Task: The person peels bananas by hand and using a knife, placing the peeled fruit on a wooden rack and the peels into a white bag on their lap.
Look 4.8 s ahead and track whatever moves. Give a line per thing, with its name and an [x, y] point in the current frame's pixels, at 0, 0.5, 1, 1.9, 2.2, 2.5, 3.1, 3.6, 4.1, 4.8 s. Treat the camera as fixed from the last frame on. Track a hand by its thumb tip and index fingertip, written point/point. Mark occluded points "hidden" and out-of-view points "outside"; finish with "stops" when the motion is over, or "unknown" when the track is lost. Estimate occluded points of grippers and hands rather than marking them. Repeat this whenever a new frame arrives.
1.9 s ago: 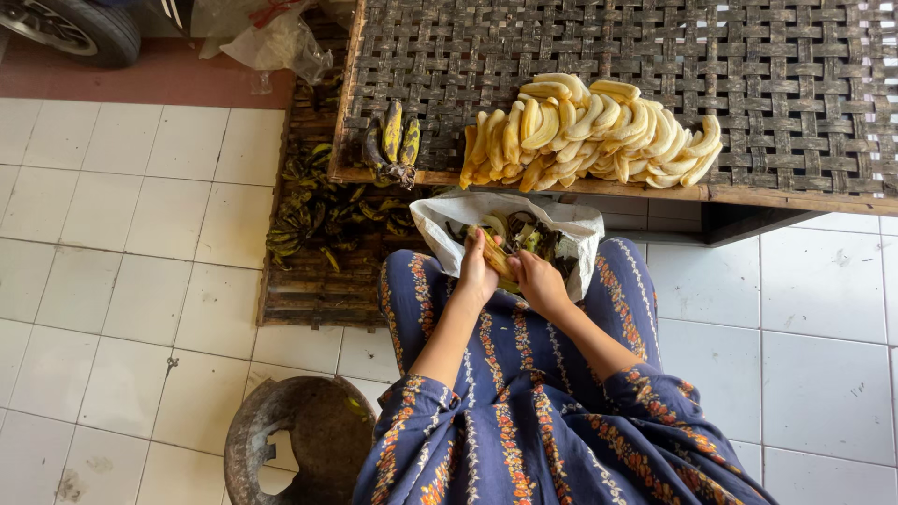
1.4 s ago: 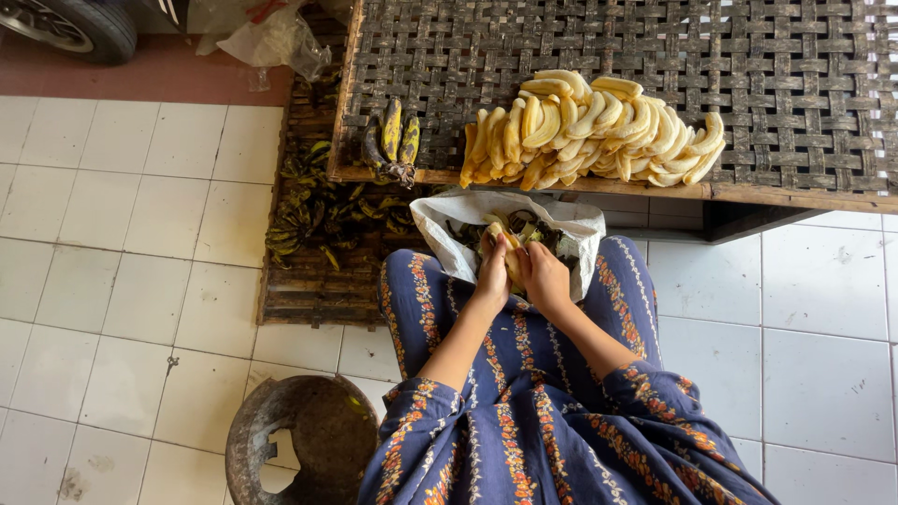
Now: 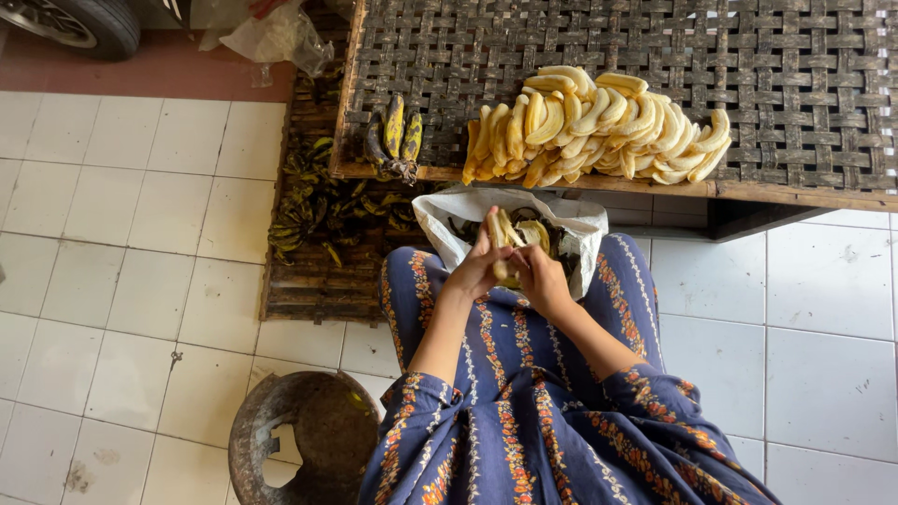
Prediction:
small knife with teal handle: hidden hidden hidden hidden [525, 292] [577, 290] [559, 274] [546, 292] [497, 284] [501, 278]
ripe banana: [501, 241] [482, 254] [500, 249] [505, 250] [501, 247] [461, 248] [462, 248] [466, 250] [476, 258] [485, 265]
left hand: [509, 252]/[495, 208] [492, 230]/[491, 213] [480, 222]/[502, 227] [481, 215]/[494, 208] [464, 218]/[473, 214] [431, 213]/[449, 221] [440, 220]/[454, 218] [451, 223]/[461, 224] [456, 228]/[464, 227] [461, 242]/[473, 238]
right hand: [514, 257]/[518, 254] [569, 236]/[566, 233] [500, 273]/[507, 247] [511, 269]/[519, 233] [503, 259]/[506, 270] [560, 292]/[546, 295] [533, 266]/[521, 251] [540, 286]/[550, 282] [503, 287]/[491, 260] [503, 286]/[493, 249]

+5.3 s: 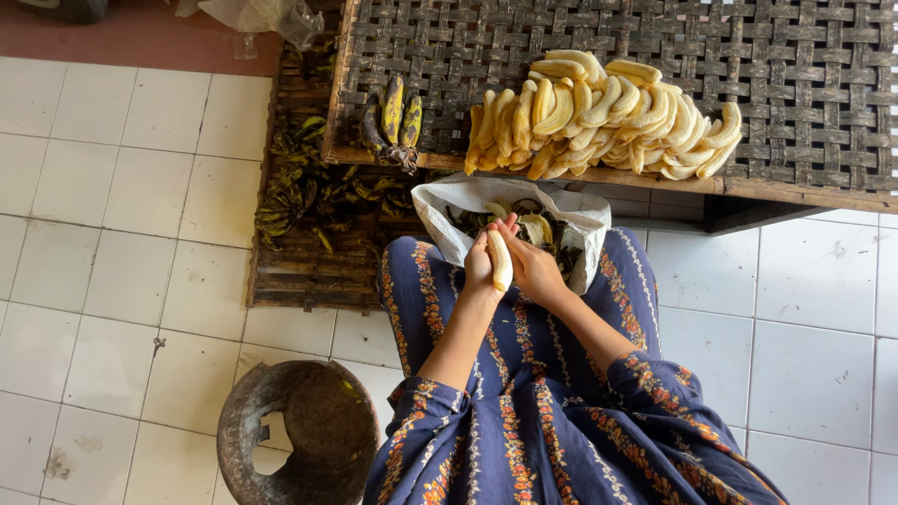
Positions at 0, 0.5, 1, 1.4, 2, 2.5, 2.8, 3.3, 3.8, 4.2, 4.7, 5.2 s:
small knife with teal handle: [543, 238] [585, 204] [621, 173] [548, 214] [555, 224] [551, 218] [537, 230] [555, 248] [518, 242] [547, 251] [564, 245] [533, 248]
ripe banana: [500, 260] [508, 251] [562, 120] [574, 102] stops
yellow dark-spotted banana: [411, 122] [411, 122] [411, 122] [411, 122] [447, 118] [497, 167] [513, 225] [503, 215] [491, 221] [516, 226] [510, 250] [477, 241]
yellow banana with black patches: [393, 109] [393, 109] [393, 109] [393, 109] [419, 114] [435, 116] stops
small bunch of blackened bananas: [383, 130] [383, 130] [383, 130] [383, 130] [401, 127] [408, 128] stops
left hand: [483, 228]/[499, 221] [482, 233]/[495, 229] [472, 194]/[455, 176] [436, 144]/[425, 116] [455, 127]/[435, 127] [504, 181]/[491, 161] [522, 237]/[520, 208] [515, 228]/[508, 205] [474, 203]/[481, 192] [511, 221]/[507, 197] [510, 247]/[513, 195] [471, 217]/[471, 215]
right hand: [506, 253]/[499, 221] [520, 259]/[517, 240] [564, 132]/[569, 113] [549, 215]/[548, 196] [551, 225]/[552, 213] [546, 228]/[545, 202] [537, 235]/[545, 206] [552, 221]/[547, 234] [510, 240]/[507, 231] [541, 227]/[532, 233] [566, 219]/[553, 225] [525, 256]/[538, 243]

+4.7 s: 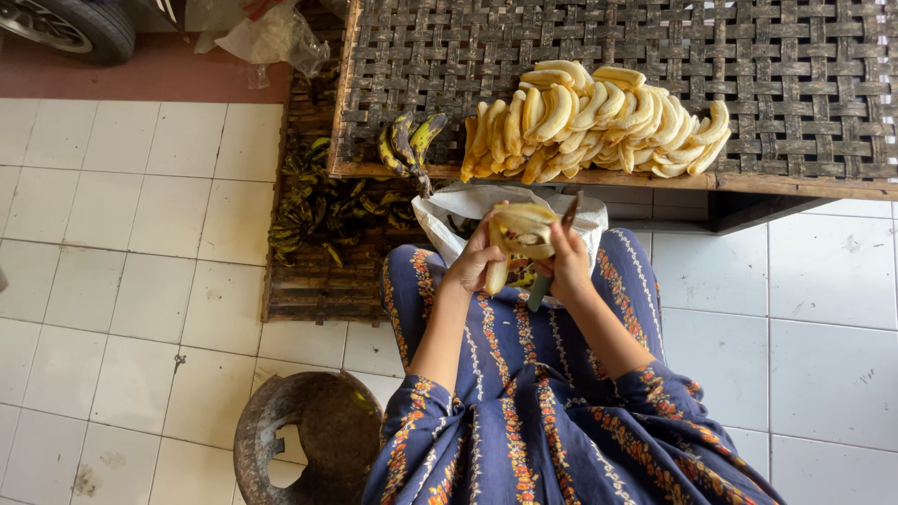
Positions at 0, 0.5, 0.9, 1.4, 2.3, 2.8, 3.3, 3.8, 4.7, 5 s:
small knife with teal handle: [556, 250] [527, 255] [532, 254] [537, 253] [488, 279] [544, 263] [562, 212] [579, 159] [570, 218] [571, 215]
yellow dark-spotted banana: [500, 257] [473, 251] [492, 258] [477, 255] [471, 260] [489, 259] [516, 230] [562, 137] hidden hidden
left hand: [502, 254]/[504, 204] [468, 228]/[468, 226] [493, 232]/[500, 225] [461, 225]/[473, 220] [460, 239]/[468, 235] [479, 234]/[497, 224] [487, 220]/[497, 217] [444, 183]/[423, 164] [441, 150]/[424, 139] [386, 136]/[412, 123]
right hand: [555, 225]/[543, 231] [519, 263]/[532, 250] [514, 254]/[519, 247] [527, 256]/[541, 229] [487, 285]/[479, 251] [505, 243]/[501, 213] [524, 232]/[523, 222] [566, 154]/[574, 129] [560, 218]/[562, 198] [561, 214]/[567, 193]

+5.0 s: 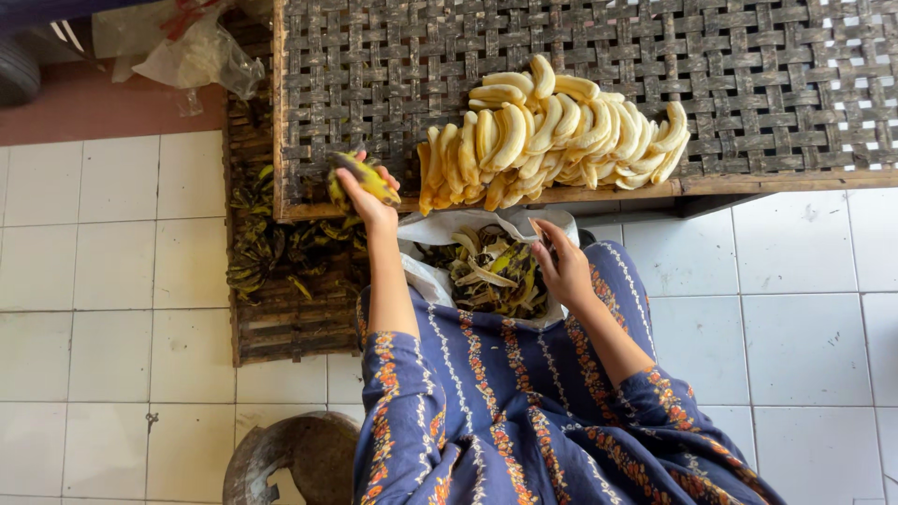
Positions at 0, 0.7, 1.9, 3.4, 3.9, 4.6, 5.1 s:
small knife with teal handle: [546, 244] [502, 267] [501, 280] hidden hidden hidden hidden
yellow banana with black patches: [368, 178] [476, 270] [474, 275] [467, 298] [453, 291] [464, 291] [466, 299]
left hand: [337, 172]/[364, 154] [485, 273]/[477, 246] [458, 257]/[473, 244] [450, 258]/[459, 248] [439, 257]/[451, 253] [445, 259]/[460, 254] [456, 260]/[476, 261]
right hand: [536, 243]/[539, 220] [502, 275]/[503, 238] [496, 282]/[497, 280] [478, 316]/[479, 302] [502, 292]/[503, 263] [485, 318]/[469, 288] [537, 263]/[529, 234]

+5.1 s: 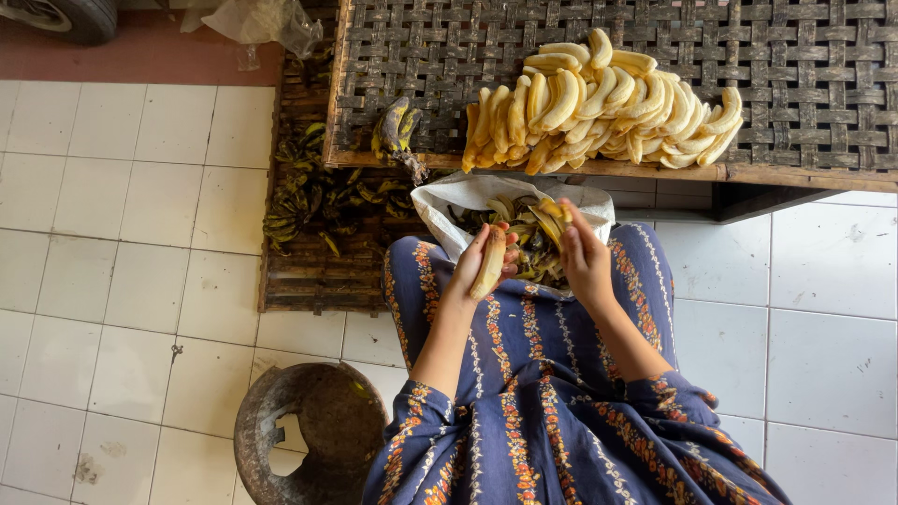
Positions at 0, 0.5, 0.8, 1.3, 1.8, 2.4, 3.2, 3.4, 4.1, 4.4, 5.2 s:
small knife with teal handle: hidden [517, 256] [516, 252] [538, 244] [513, 274] [493, 280] hidden hidden hidden hidden [553, 219]
yellow banana with black patches: [490, 262] [493, 263] [496, 266] [492, 263] [474, 252] [472, 253] [495, 261] [499, 255] [494, 255] [535, 198] [588, 79]
dry brown banana stalk: [415, 167] [415, 167] [415, 167] [415, 167] [415, 167] [415, 167] [415, 167] [415, 167] [415, 167] [415, 167] [441, 175]
left hand: [485, 225]/[504, 228] [483, 223]/[505, 212] [490, 225]/[513, 215] [488, 222]/[515, 213] [454, 222]/[466, 212] [454, 232]/[466, 228] [485, 233]/[502, 221] [491, 225]/[511, 214] [470, 234]/[483, 239] [499, 224]/[499, 214] [411, 146]/[386, 118]
right hand: [565, 229]/[561, 201] [523, 268]/[515, 232] [523, 262]/[513, 228] [542, 251]/[533, 221] [514, 277]/[500, 249] [497, 291]/[483, 255] [507, 255]/[499, 220] [516, 241]/[516, 205] [501, 279]/[508, 246] [540, 200]/[544, 195] [549, 225]/[548, 196]

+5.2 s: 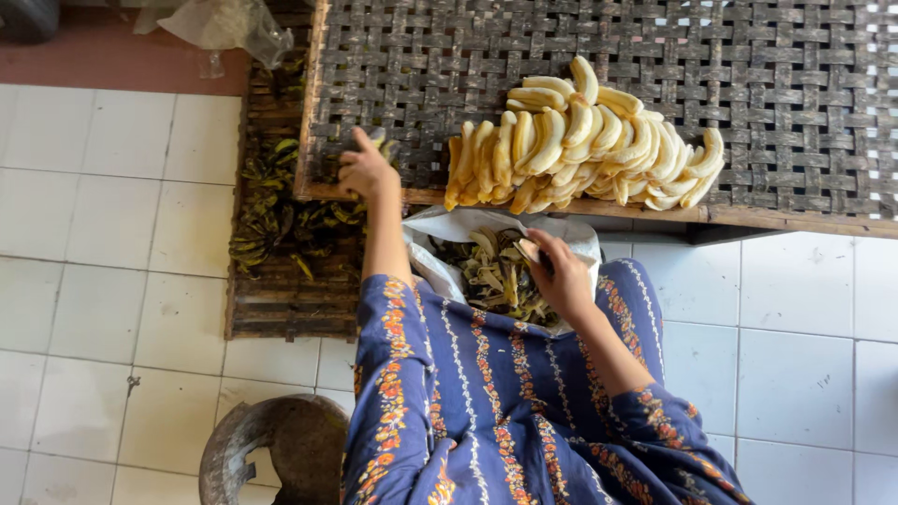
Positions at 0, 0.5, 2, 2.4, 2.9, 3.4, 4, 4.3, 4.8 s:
small knife with teal handle: [539, 257] [512, 266] [615, 301] [560, 310] [513, 269] [519, 256] [510, 255] [533, 271] [501, 285]
dark overripe banana: hidden [387, 190] [488, 256] [412, 197] [406, 155] [454, 210] [490, 263] [482, 256] [454, 264]
small bunch of blackened bananas: [375, 153] [383, 191] [492, 256] [415, 202] [419, 152] [412, 164] stops
dry brown banana stalk: [422, 216] [438, 223] [645, 256] [549, 275] hidden hidden hidden hidden hidden
left hand: [386, 167]/[357, 137] [397, 178]/[339, 182] [494, 288]/[484, 242] [440, 207]/[400, 188] [431, 158]/[411, 135] [465, 216]/[445, 197] [493, 278]/[496, 255] [496, 270]/[485, 243] [419, 242]/[445, 238]
right hand: [534, 263]/[534, 233] [485, 279]/[497, 239] [697, 253]/[670, 249] [579, 261]/[557, 255] [500, 277]/[510, 251] [514, 264]/[510, 230] [518, 262]/[517, 254] [534, 248]/[523, 255] [490, 288]/[490, 272]

